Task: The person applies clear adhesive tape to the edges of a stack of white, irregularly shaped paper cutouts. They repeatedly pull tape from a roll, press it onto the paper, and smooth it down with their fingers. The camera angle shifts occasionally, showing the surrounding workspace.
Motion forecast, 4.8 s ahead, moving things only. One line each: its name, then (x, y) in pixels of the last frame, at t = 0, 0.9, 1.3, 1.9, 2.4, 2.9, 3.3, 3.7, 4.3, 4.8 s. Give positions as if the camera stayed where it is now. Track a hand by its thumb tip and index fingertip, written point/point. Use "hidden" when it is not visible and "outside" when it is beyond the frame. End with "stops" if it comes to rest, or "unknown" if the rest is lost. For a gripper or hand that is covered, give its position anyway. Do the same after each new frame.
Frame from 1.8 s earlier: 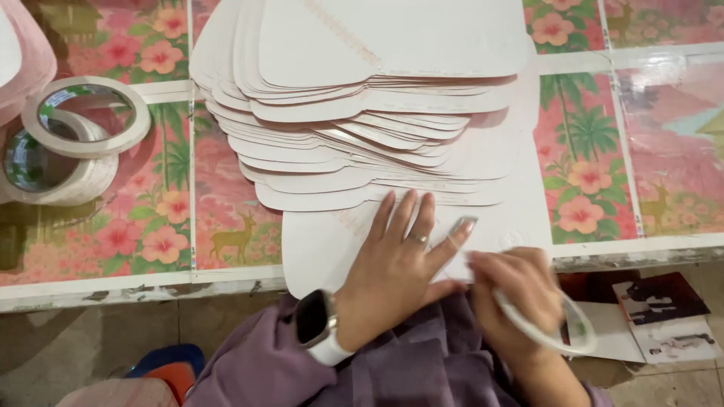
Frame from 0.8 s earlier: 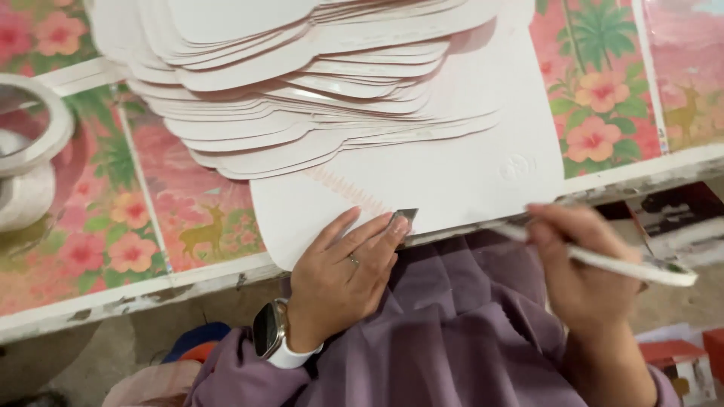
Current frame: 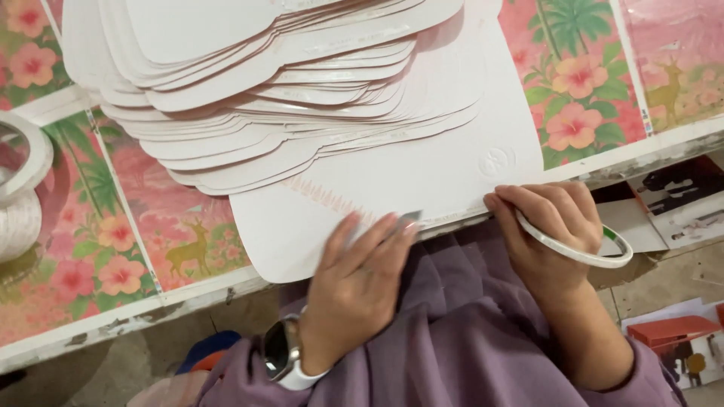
thin, nearly used-up tape roll: (575, 240) (542, 287) (498, 245) (582, 211) (586, 198) (563, 184) (545, 235) (502, 279) (466, 253) (559, 234)
small metal cutter blade: (409, 219) (446, 194) (350, 235) (427, 208) (419, 154) (392, 123) (436, 176) (457, 171) (365, 219) (415, 212)
white paper cutout: (379, 192) (379, 192) (379, 192) (379, 192) (326, 166) (308, 155) (321, 158) stops
white paper cutout: hidden (315, 243) (315, 243) (315, 243) (309, 222) (297, 192) (331, 185) stops
left hand: (399, 254)/(412, 230) (460, 259)/(450, 196) (341, 267)/(351, 243) (416, 252)/(439, 217) (401, 172)/(421, 150) (375, 153)/(391, 119) (438, 250)/(435, 178) (455, 242)/(452, 169) (342, 259)/(362, 228) (398, 252)/(418, 217)
right hand: (491, 189)/(500, 193) (467, 234)/(472, 236) (427, 223)/(427, 233) (489, 190)/(511, 198) (509, 198)/(510, 163) (488, 171)/(495, 167) (462, 193)/(466, 197) (448, 236)/(458, 232) (397, 213)/(398, 221) (478, 179)/(485, 180)

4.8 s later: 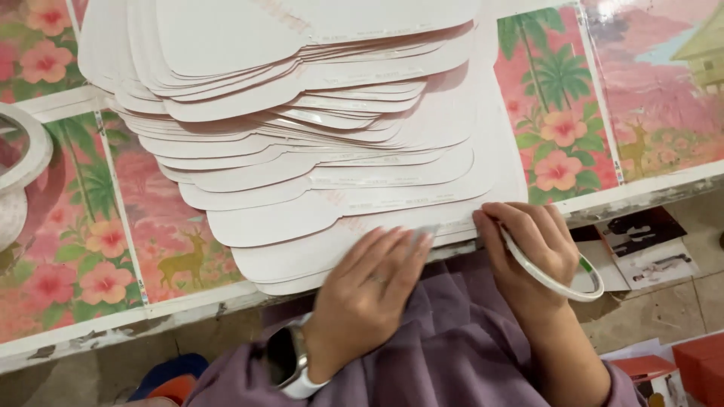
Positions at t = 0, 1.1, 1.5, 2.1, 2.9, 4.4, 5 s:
thin, nearly used-up tape roll: (553, 263) (512, 253) (559, 252) (545, 252) (481, 221) (496, 272) (514, 230)
small metal cutter blade: (427, 234) (347, 236) (376, 232) (413, 192) (327, 213) (420, 186) (337, 197)
left hand: (408, 271)/(429, 239) (338, 263)/(346, 241) (361, 256)/(378, 235) (404, 205)/(410, 183) (321, 250)/(325, 221) (419, 214)/(425, 182) (331, 236)/(337, 206)
right hand: (480, 208)/(487, 210) (440, 229)/(432, 213) (488, 206)/(498, 198) (474, 202)/(476, 198) (412, 202)/(401, 187) (428, 229)/(424, 219) (441, 192)/(443, 165)

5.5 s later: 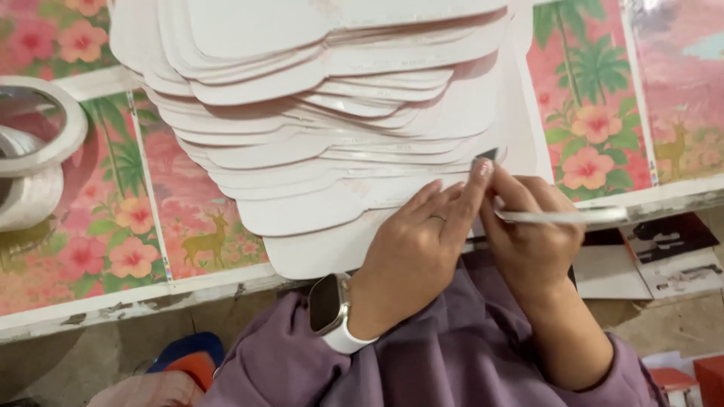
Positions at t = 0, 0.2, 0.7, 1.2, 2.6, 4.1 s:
thin, nearly used-up tape roll: (562, 216) (593, 231) (549, 245) (498, 209) (548, 260) (580, 235)
small metal cutter blade: (485, 159) (457, 154) (444, 165) (367, 183) (466, 178) (424, 155)
left hand: (460, 214)/(483, 170) (433, 171)/(462, 151) (456, 220)/(447, 165) (364, 230)/(365, 192) (465, 239)/(465, 175) (395, 167)/(427, 151)
right hand: (488, 177)/(487, 170) (530, 178)/(549, 158) (483, 196)/(477, 179) (440, 188)/(429, 166) (483, 207)/(479, 206) (522, 175)/(533, 167)

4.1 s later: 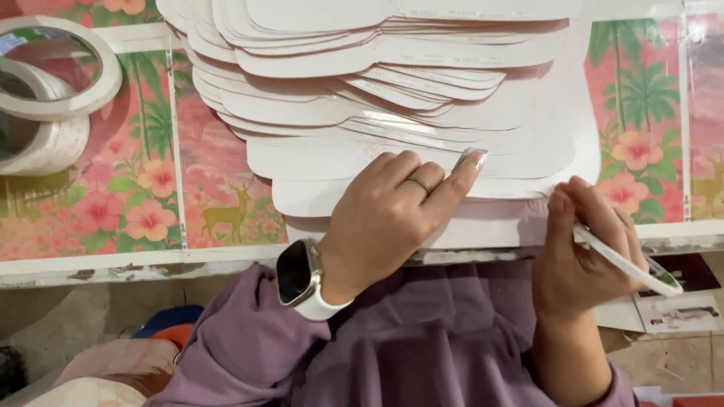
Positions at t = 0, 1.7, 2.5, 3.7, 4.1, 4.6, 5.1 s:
thin, nearly used-up tape roll: (628, 259) hidden (609, 146) (620, 139) stops
full narrow white tape roll: (50, 66) (50, 66) (391, 230) (412, 231) (411, 236) (386, 234) (395, 233)
small metal cutter blade: (473, 158) hidden (373, 183) (432, 229) (458, 242) hidden hidden
left hand: (439, 166)/(478, 154) (168, 114)/(182, 60) (356, 257)/(369, 173) (453, 285)/(418, 234) (465, 297)/(445, 245) (404, 235)/(410, 259) (409, 266)/(424, 256)
right hand: (564, 191)/(577, 185) (629, 142)/(614, 165) (622, 132)/(618, 155) (451, 307)/(457, 282) (433, 308)/(448, 288) (430, 316)/(438, 288) (434, 301)/(451, 289)

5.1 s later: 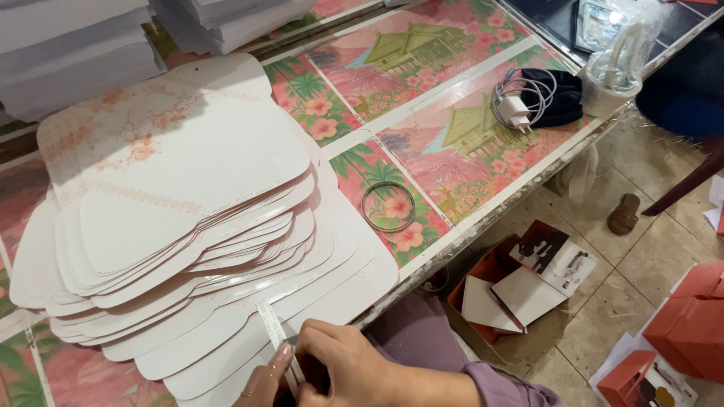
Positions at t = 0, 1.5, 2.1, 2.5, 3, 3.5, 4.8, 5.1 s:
full narrow white tape roll: (283, 350) (275, 395) (307, 344) (313, 336) (308, 324) (291, 338) (305, 343) (300, 354)
small metal cutter blade: hidden (254, 305) (300, 316) (279, 319) (250, 322) (221, 345) hidden (241, 358)
left hand: (289, 369)/(290, 354) outside/(267, 294) (338, 385)/(292, 320) (329, 391)/(279, 334) (327, 372)/(241, 324) (290, 391)/(213, 346) (319, 386)/(312, 348) (310, 393)/(272, 357)
right hand: (309, 382)/(312, 365) (341, 391)/(341, 388) (336, 380)/(328, 370) (338, 371)/(338, 361) (351, 349)/(343, 349) (333, 371)/(327, 356) (337, 373)/(353, 373) (351, 368)/(348, 368)

